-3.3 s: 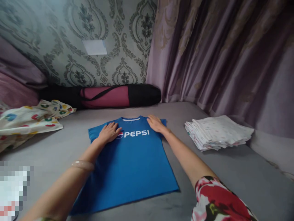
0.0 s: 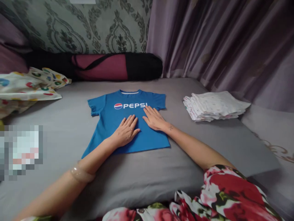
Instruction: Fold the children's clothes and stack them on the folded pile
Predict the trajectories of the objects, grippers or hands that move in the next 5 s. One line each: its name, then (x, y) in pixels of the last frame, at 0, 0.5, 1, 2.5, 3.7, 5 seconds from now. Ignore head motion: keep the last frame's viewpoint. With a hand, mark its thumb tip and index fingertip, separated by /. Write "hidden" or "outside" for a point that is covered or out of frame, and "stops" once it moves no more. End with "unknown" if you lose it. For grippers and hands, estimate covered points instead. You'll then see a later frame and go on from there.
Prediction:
left hand: (139, 130)/(137, 119) (112, 140)/(110, 128) (104, 133)/(105, 123) (165, 101)/(164, 99) (135, 95)/(132, 89) (148, 92)/(147, 91)
right hand: (144, 118)/(144, 110) (155, 134)/(151, 124) (155, 135)/(151, 124) (163, 141)/(161, 140) (148, 148)/(141, 146) (156, 148)/(152, 149)

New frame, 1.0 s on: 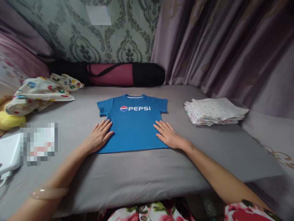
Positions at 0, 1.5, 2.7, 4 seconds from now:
left hand: (110, 132)/(111, 123) (166, 106)/(165, 104) (139, 99)/(136, 94) (151, 97)/(150, 96)
right hand: (157, 135)/(153, 126) (164, 141)/(163, 140) (151, 146)/(144, 144) (158, 147)/(154, 148)

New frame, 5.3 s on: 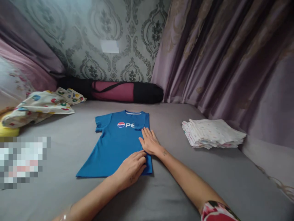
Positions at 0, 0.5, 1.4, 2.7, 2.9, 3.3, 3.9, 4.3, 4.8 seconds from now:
blue Pepsi T-shirt: (122, 144) (122, 144) (122, 144) (122, 144) (122, 144) (122, 144) (123, 143) (124, 142) (129, 143)
left hand: (145, 166)/(148, 167) (143, 169)/(152, 163) (121, 140)/(121, 139) (113, 138)/(115, 139) (97, 139)/(97, 139) (97, 143)/(95, 147) (99, 145)/(96, 147) (100, 146)/(101, 145) (111, 153)/(113, 150)
right hand: (140, 138)/(142, 129) (139, 117)/(143, 114) (135, 119)/(136, 115) (133, 155)/(136, 142) (133, 153)/(135, 144) (107, 125)/(105, 129) (97, 122)/(97, 120) (114, 113)/(112, 111) (127, 119)/(127, 118)

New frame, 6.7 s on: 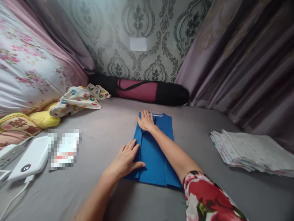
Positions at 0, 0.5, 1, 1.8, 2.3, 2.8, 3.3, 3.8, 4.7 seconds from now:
left hand: (145, 165)/(141, 145) (137, 138)/(137, 137) (138, 135)/(143, 126) (139, 135)/(147, 130) (137, 131)/(143, 127) (131, 131)/(134, 124) (130, 134)/(133, 130) (136, 176)/(138, 176) (131, 155)/(135, 152)
right hand: (138, 118)/(143, 113) (153, 121)/(151, 123) (154, 129)/(150, 131) (156, 117)/(155, 117) (143, 118)/(144, 113) (138, 121)/(140, 115) (135, 130)/(137, 122) (128, 144)/(130, 133) (137, 201)/(129, 180)

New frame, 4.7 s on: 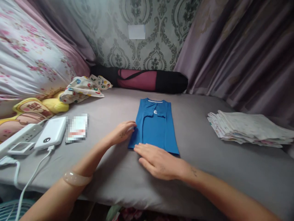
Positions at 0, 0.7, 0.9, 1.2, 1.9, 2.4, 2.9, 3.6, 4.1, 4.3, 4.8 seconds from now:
left hand: (135, 130)/(139, 128) (146, 133)/(143, 132) (145, 139)/(142, 138) (140, 138)/(141, 139) (146, 136)/(144, 140) (145, 132)/(147, 128) (147, 139)/(146, 126) (145, 133)/(146, 127) (128, 120)/(130, 117) (130, 121)/(131, 118) (148, 136)/(148, 126)
right hand: (142, 158)/(135, 147) (159, 125)/(157, 127) (156, 110)/(154, 110) (156, 104)/(157, 104) (156, 101)/(155, 100) (146, 99)/(144, 99) (144, 99)/(143, 99) (143, 109)/(146, 105) (138, 126)/(140, 117) (135, 140)/(135, 128) (158, 143)/(155, 131)

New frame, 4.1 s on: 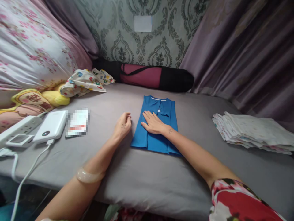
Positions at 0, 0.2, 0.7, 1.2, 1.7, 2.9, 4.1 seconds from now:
blue Pepsi T-shirt: (158, 125) (158, 125) (158, 125) (158, 125) (159, 125) (159, 123) (160, 118)
left hand: (130, 117)/(132, 115) (132, 119)/(133, 115) (150, 135)/(150, 124) (149, 143)/(149, 132) (142, 150)/(146, 147) (141, 143)/(147, 143) (142, 124)/(142, 119)
right hand: (141, 124)/(142, 114) (137, 139)/(137, 126) (161, 143)/(158, 130) (170, 163)/(165, 144) (176, 155)/(168, 151) (178, 150)/(170, 146) (178, 134)/(177, 126)

